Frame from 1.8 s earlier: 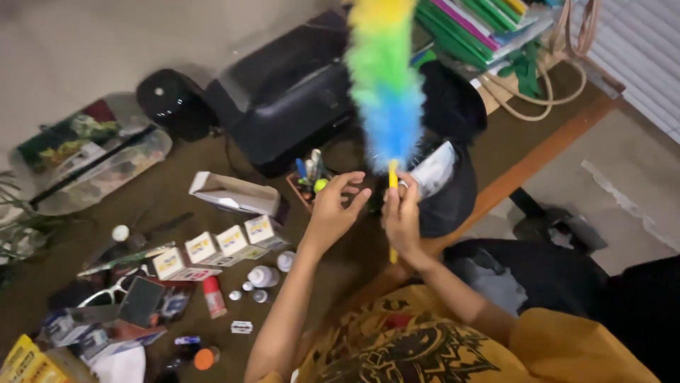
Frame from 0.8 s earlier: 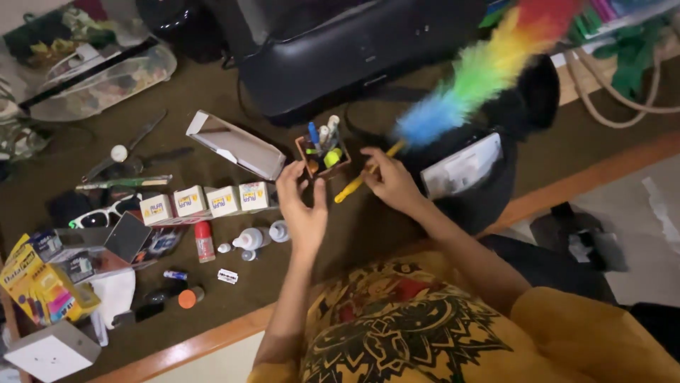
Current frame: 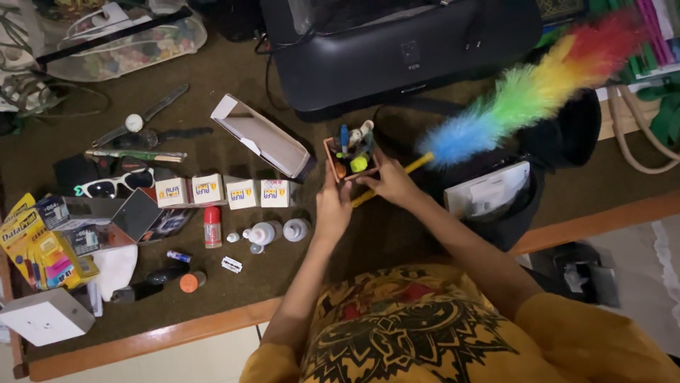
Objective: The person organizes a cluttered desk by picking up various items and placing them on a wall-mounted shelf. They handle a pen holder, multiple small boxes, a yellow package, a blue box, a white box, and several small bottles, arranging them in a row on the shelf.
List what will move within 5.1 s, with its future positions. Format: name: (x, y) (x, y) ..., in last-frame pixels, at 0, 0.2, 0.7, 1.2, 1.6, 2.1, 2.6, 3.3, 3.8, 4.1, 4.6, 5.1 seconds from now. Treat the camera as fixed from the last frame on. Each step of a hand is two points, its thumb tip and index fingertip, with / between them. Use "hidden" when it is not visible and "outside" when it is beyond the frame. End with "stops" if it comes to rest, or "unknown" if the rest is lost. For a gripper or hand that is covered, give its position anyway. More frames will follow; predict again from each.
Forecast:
brown pen holder with pens: (352, 157) (353, 158) (371, 144) outside hidden hidden hidden hidden hidden hidden hidden hidden
left hand: (348, 184)/(327, 160) (350, 186)/(330, 163) (356, 177)/(332, 137) (289, 81)/outside unknown
right hand: (357, 177)/(366, 138) (361, 179)/(371, 141) (373, 170)/(387, 133) (317, 69)/(319, 46) unknown

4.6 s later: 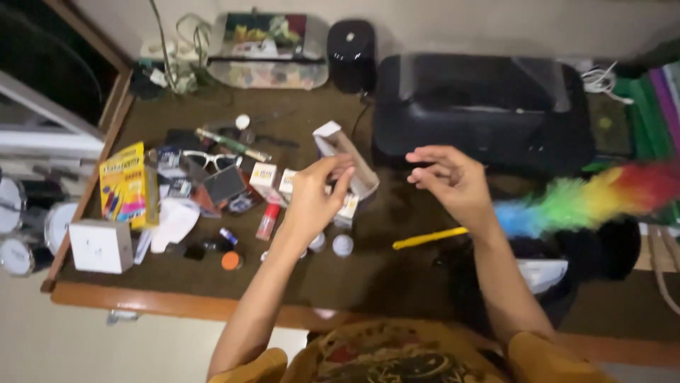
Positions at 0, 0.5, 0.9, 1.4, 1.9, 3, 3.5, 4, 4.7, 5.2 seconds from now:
cyan ink box: (345, 211) (345, 211) (345, 211) (358, 209) (391, 207) (466, 195) (482, 62) outside outside outside
left hand: (353, 170)/(354, 157) (303, 211)/(305, 202) (316, 217)/(320, 211) (323, 225)/(329, 218) (355, 220)/(362, 202) (445, 214)/(446, 168) (446, 97)/(451, 33) outside outside outside
right hand: (416, 174)/(418, 150) (366, 237)/(365, 225) (363, 225)/(370, 200) (363, 223)/(371, 195) (407, 217)/(425, 190) (462, 218)/(470, 202) (483, 97)/(501, 67) outside outside outside

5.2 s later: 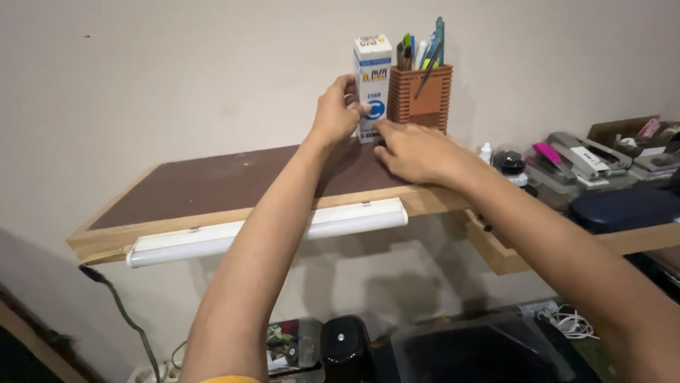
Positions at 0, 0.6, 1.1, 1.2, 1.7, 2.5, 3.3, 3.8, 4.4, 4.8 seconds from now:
left hand: (375, 107)/(359, 77) (371, 132)/(372, 122) (381, 138)/(380, 123) (383, 136)/(385, 128) (377, 155)/(386, 148) outside outside outside outside outside
right hand: (378, 149)/(376, 130) (379, 152)/(383, 129) (380, 149)/(384, 138) (379, 149)/(382, 137) (434, 199)/(417, 164) outside outside outside outside outside

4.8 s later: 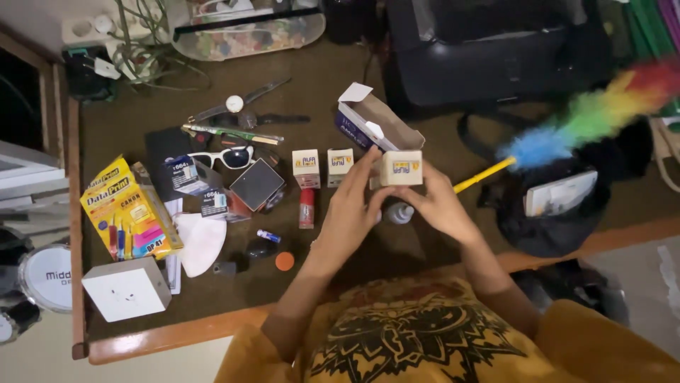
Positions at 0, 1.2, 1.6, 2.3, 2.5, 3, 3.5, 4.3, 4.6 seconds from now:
yellow ink box: (402, 169) (610, 53) hidden hidden hidden hidden hidden hidden hidden
left hand: (391, 188)/(376, 147) (473, 73)/outside unknown
right hand: (394, 190)/(399, 166) (539, 91)/outside unknown

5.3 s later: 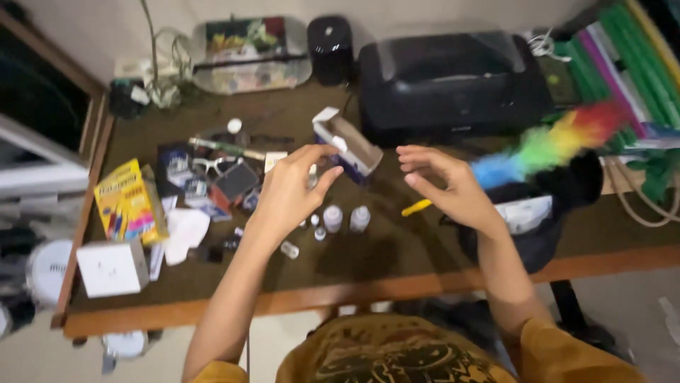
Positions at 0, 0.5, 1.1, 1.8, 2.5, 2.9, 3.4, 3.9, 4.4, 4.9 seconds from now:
black ink box: (310, 168) (310, 168) (310, 168) (321, 180) (333, 171) (374, 183) (433, 199) (440, 114) outside outside
left hand: (337, 173)/(339, 154) (315, 216)/(315, 201) (303, 186)/(299, 161) (315, 191)/(318, 166) (325, 194)/(319, 163) (367, 209)/(358, 176) (418, 220)/(412, 182) (408, 136)/(416, 89) outside outside
right hand: (407, 178)/(400, 162) (349, 224)/(342, 210) (328, 192)/(331, 169) (329, 200)/(326, 176) (329, 188)/(334, 159) (372, 209)/(383, 172) (438, 226)/(441, 199) (449, 157)/(457, 111) outside outside

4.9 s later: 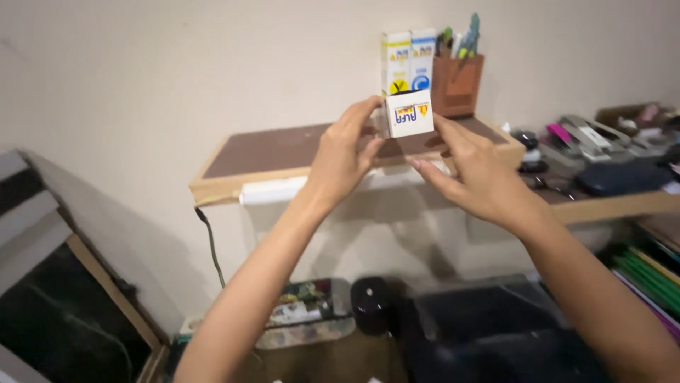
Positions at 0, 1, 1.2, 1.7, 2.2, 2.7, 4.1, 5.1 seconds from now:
black ink box: (408, 114) (380, 75) (382, 75) (376, 72) (374, 79) hidden hidden hidden
left hand: (378, 142)/(382, 101) (365, 99)/(357, 86) (363, 110)/(367, 108) (370, 116)/(371, 96) (381, 125)/(385, 105) outside/(429, 358) outside outside
right hand: (414, 164)/(421, 118) (389, 126)/(384, 105) (389, 127)/(386, 106) (396, 129)/(392, 106) (432, 142)/(428, 115) outside/(442, 360) outside outside

